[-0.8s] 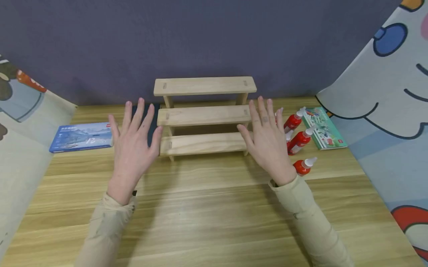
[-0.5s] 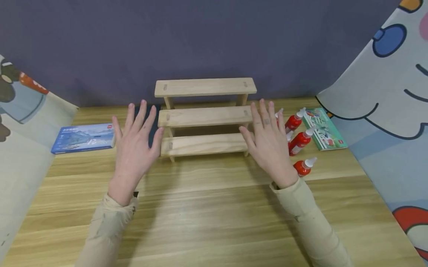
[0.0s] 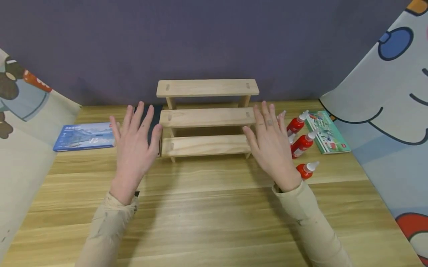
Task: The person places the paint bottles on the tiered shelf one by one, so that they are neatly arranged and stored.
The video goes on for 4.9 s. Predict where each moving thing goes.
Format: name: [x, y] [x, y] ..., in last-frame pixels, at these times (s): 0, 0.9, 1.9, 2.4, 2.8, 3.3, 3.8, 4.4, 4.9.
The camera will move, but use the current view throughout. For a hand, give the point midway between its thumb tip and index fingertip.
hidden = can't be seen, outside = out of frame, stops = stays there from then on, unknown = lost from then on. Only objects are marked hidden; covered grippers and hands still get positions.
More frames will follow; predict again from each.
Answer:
red paint bottle with white nozzle: [304, 172] [304, 172] [304, 172] [299, 172] [299, 172] [295, 172] [290, 162] [283, 149] [279, 137]
right hand: [252, 115] [315, 117] [309, 164] [305, 172] [305, 173] [301, 172] [297, 162] [291, 150] [283, 138]

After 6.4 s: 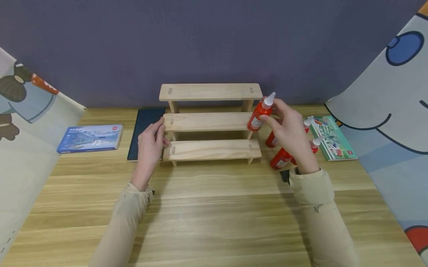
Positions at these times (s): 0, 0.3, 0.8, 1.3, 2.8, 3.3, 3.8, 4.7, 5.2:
right hand: [264, 108] [262, 106] [259, 102] [263, 99] [295, 123] [296, 133] [295, 139] [292, 152] [288, 155]

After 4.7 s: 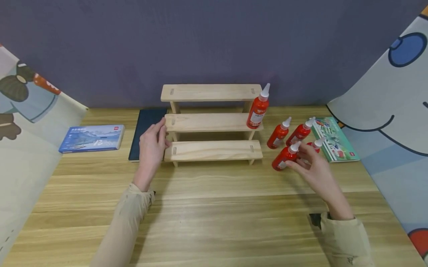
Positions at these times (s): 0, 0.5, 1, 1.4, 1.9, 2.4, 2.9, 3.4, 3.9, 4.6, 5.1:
red paint bottle with white nozzle: [285, 157] [285, 157] [285, 157] [285, 157] [285, 157] [285, 157] [283, 156] [280, 151] [277, 149] [269, 144] [264, 140]
right hand: [294, 153] [290, 156] [288, 156] [289, 157] [290, 157] [290, 157] [288, 155] [285, 150] [283, 150] [275, 143] [268, 138]

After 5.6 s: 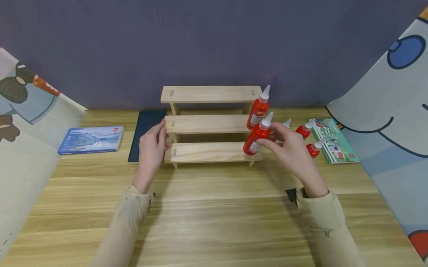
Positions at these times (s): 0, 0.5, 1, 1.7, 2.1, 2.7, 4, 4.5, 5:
red paint bottle with white nozzle: [257, 137] [251, 134] [243, 131] [232, 127] [228, 123] [221, 116] [217, 112] stops
right hand: [262, 134] [256, 131] [247, 127] [237, 122] [231, 117] [223, 111] [218, 107] [222, 107] [233, 109]

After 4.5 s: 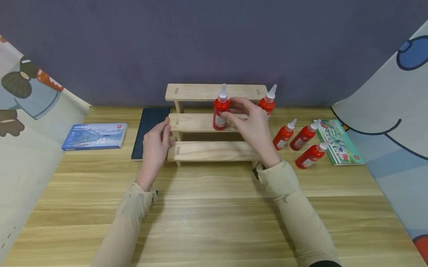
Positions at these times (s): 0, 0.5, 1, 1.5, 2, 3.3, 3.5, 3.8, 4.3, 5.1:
right hand: [227, 106] [239, 109] [257, 116] [282, 118] [306, 119] [323, 140] [321, 143] [317, 146] [314, 153] [315, 153]

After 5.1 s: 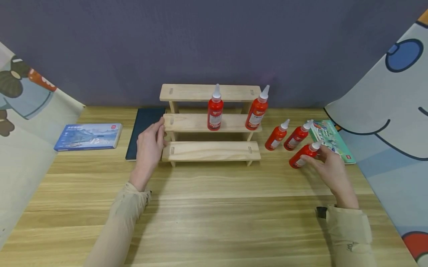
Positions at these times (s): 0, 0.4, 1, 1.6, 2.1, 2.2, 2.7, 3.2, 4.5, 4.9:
red paint bottle with white nozzle: [304, 155] [304, 156] [303, 157] [298, 153] [296, 151] [295, 150] [287, 147] [278, 146] [256, 148] [248, 147]
right hand: [308, 153] [308, 152] [309, 151] [305, 148] [303, 145] [302, 144] [295, 141] [288, 139] [262, 144] [256, 145]

